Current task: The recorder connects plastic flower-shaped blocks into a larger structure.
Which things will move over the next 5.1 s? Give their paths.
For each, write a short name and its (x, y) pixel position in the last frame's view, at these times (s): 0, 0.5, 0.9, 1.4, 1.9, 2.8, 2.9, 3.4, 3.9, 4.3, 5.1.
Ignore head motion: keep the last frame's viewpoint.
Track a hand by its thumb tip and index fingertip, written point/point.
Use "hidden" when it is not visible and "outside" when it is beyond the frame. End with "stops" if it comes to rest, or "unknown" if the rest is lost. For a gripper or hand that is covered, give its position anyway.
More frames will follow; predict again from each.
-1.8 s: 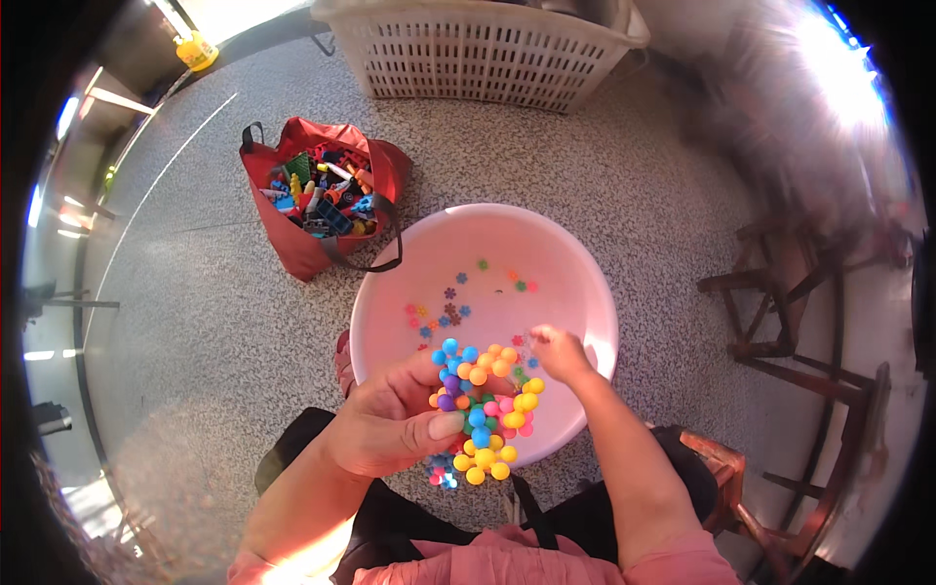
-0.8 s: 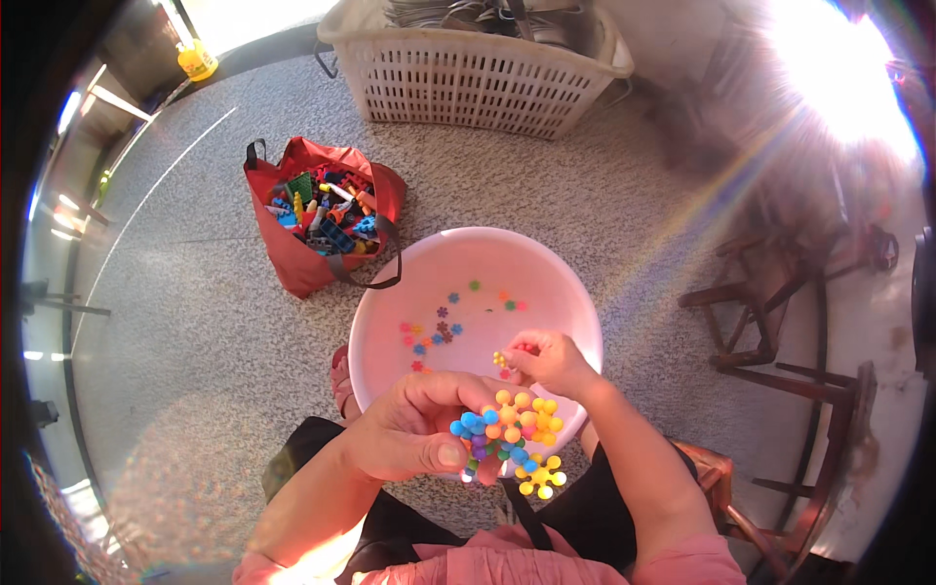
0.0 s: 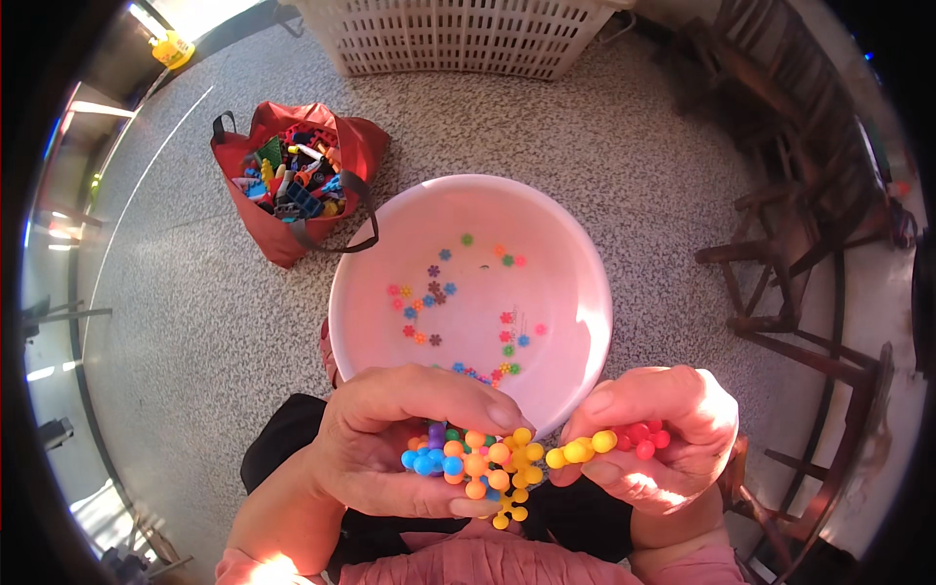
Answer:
multicolored flower-block structure: (475, 465) (480, 470) (474, 450) (485, 441) (490, 411) (481, 387) (485, 386) (487, 397) (489, 400) (505, 445) (518, 426)
yellow flower block: (581, 449) (562, 466) (565, 451) (552, 448) (531, 425) (504, 386) (509, 379) (516, 349) (520, 353) (547, 403) (575, 382)
red flower block: (641, 437) (639, 466) (635, 459) (629, 478) (592, 465) (613, 403) (615, 396) (625, 361) (630, 427) (621, 445) (605, 447)
left hand: (474, 520)/(497, 428) (469, 509)/(507, 412) (459, 495)/(494, 390) (481, 495)/(501, 379) (492, 443)/(504, 353) (481, 406)/(494, 335) (483, 404)/(495, 334) (443, 384)/(490, 335) (439, 432)/(478, 359) (444, 460)/(491, 407) (466, 445)/(500, 404)
right hand: (576, 472)/(592, 409) (558, 474)/(564, 443) (557, 464)/(574, 429) (561, 456)/(565, 436) (554, 439)/(551, 413) (526, 410)/(523, 376) (525, 404)/(527, 377) (605, 374)/(605, 311) (599, 446)/(643, 398) (602, 456)/(634, 423) (581, 461)/(618, 444)

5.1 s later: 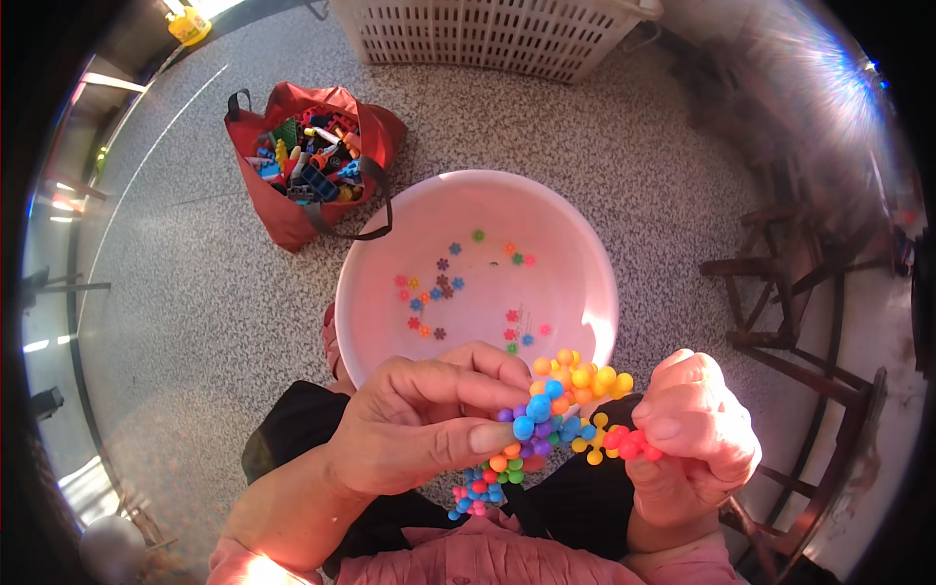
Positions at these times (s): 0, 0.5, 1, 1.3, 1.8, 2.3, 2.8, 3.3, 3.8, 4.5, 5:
multicolored flower-block structure: (544, 421) (526, 422) (513, 420) (520, 419) (466, 418) (404, 370) (407, 411) (413, 444) (449, 452) (504, 463) (488, 451)
yellow flower block: (601, 380) (594, 376) (575, 371) (590, 366) (504, 382) (394, 307) (391, 370) (413, 385) (438, 407) (496, 452) (474, 440)
red flower block: (630, 443) (560, 430) (536, 425) (542, 430) (456, 453) (362, 363) (356, 397) (374, 421) (398, 431) (453, 470) (430, 459)
purple flower block: hidden hidden hidden hidden hidden hidden hidden (484, 318) (595, 400) (596, 473) (622, 467)
yellow flower block: hidden hidden hidden hidden hidden hidden hidden (532, 314) (666, 401) (676, 468) (681, 448)
handful of assorted flower blocks: hidden hidden hidden hidden hidden hidden hidden hidden (629, 451) (614, 510) (611, 496)
left hand: (492, 440)/(528, 400) (495, 426)/(521, 402) (493, 415)/(512, 406) (495, 409)/(518, 402) (401, 475)/(431, 375) (357, 413)/(445, 319) (376, 434)/(449, 351) (344, 490)/(473, 383) (402, 487)/(509, 410) (477, 516)/(535, 414) (465, 505)/(527, 403)
right hand: (605, 456)/(643, 439) (582, 440)/(578, 428) (553, 434)/(554, 426) (555, 440)/(569, 419) (521, 362)/(513, 352) (487, 402)/(485, 395) (467, 404)/(468, 403) (502, 323)/(504, 328) (646, 421)/(625, 411) (609, 521)/(623, 467) (624, 488)/(624, 419)

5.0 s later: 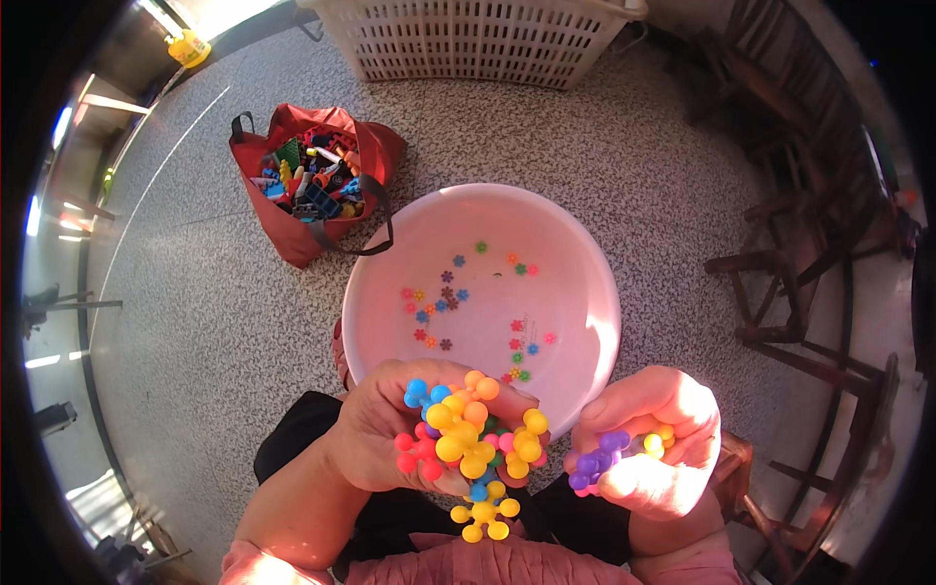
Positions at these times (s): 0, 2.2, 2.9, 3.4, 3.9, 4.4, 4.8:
multicolored flower-block structure: (472, 445) (479, 446) (479, 434) (495, 420) (509, 370) (532, 411) (479, 412)
yellow flower block: (459, 434) (451, 450) (454, 430) (491, 427) (505, 341) (572, 401) (503, 394)
red flower block: (418, 452) (423, 470) (427, 456) (469, 460) (501, 406) (582, 445) (530, 447)
purple flower block: (598, 459) (522, 467) (525, 443) (544, 405) (554, 323) (526, 355) (465, 355)
pink flower block: hidden (621, 401) (631, 379) (623, 417) (550, 455) (570, 442) (587, 431)
yellow flower block: (658, 440) (665, 388) (654, 374) (669, 405) (614, 442) (611, 428) (629, 411)
handful of assorted flower blocks: (588, 487) (658, 457) (655, 441) hidden hidden hidden hidden
left hand: (450, 495)/(510, 400) (450, 477)/(491, 382) (460, 477)/(488, 390) (498, 464)/(504, 343) (487, 431)/(489, 304) (488, 468)/(500, 329) (473, 471)/(498, 327)
right hand: (602, 480)/(598, 412) (650, 403)/(616, 369) (651, 396)/(630, 340) (627, 430)/(623, 393) (561, 473)/(547, 427) (573, 452)/(544, 406) (591, 442)/(575, 396)

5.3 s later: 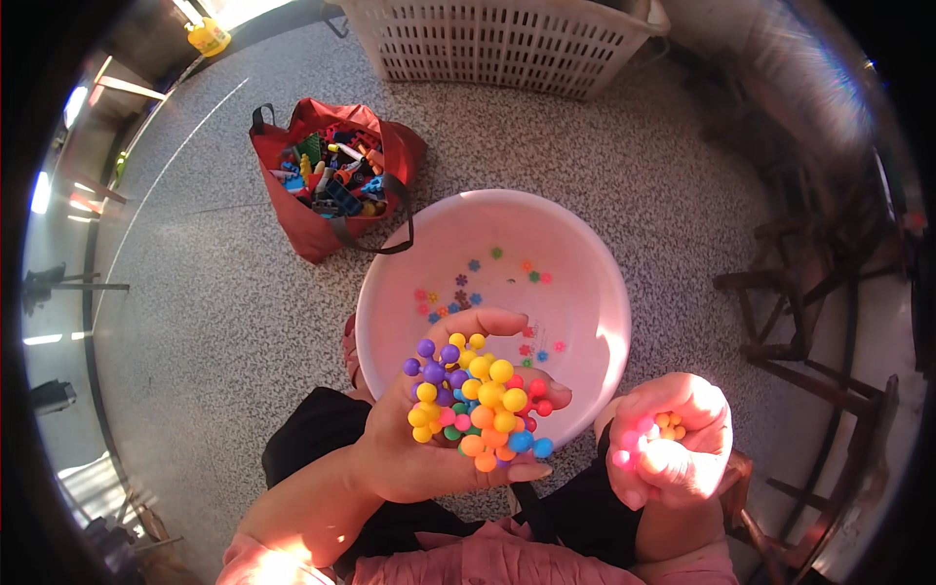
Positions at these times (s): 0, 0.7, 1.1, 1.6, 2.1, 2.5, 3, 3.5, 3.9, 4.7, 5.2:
multicolored flower-block structure: (472, 405) (536, 440) (528, 453) (528, 445) (534, 436) (536, 428) (527, 401) (524, 407) (529, 405) (534, 412) (539, 419)
yellow flower block: (494, 390) (575, 426) (559, 441) (556, 427) (555, 413) (554, 402) (535, 356) (539, 366) (542, 366) (552, 375) (555, 383)
red flower block: (532, 399) (551, 398) (536, 433) hidden hidden hidden (511, 374) (515, 392) (516, 386) (523, 393) (526, 399)
purple flower block: (434, 370) (515, 469) (514, 489) (524, 478) (532, 467) (533, 458) (503, 419) (512, 428) (516, 430) (528, 436) (532, 444)
pink flower block: (635, 443) (633, 467) (620, 466) (609, 452) (606, 433) (606, 423) (596, 392) (595, 402) (597, 398) (602, 404) (602, 405)
yellow flower block: (668, 426) (680, 460) (671, 464) (660, 464) (656, 456) (656, 440) (632, 363) (666, 417) (640, 465) (588, 457) (582, 459)
left hand: (530, 494)/(516, 330) (490, 488)/(523, 349) (513, 507)/(555, 412) (524, 498)/(550, 412) (527, 487)/(552, 400) (527, 481)/(553, 382) (500, 462)/(526, 344) (501, 476)/(514, 344) (513, 492)/(527, 348) (515, 459)/(538, 354) (518, 459)/(542, 367)
right hand: (642, 456)/(626, 413) (626, 504)/(643, 449) (601, 514)/(626, 448) (581, 477)/(608, 443) (588, 456)/(602, 423) (594, 445)/(609, 394) (663, 368)/(619, 341) (679, 423)/(645, 371) (618, 496)/(616, 442) (594, 458)/(604, 443) (596, 475)/(597, 454)

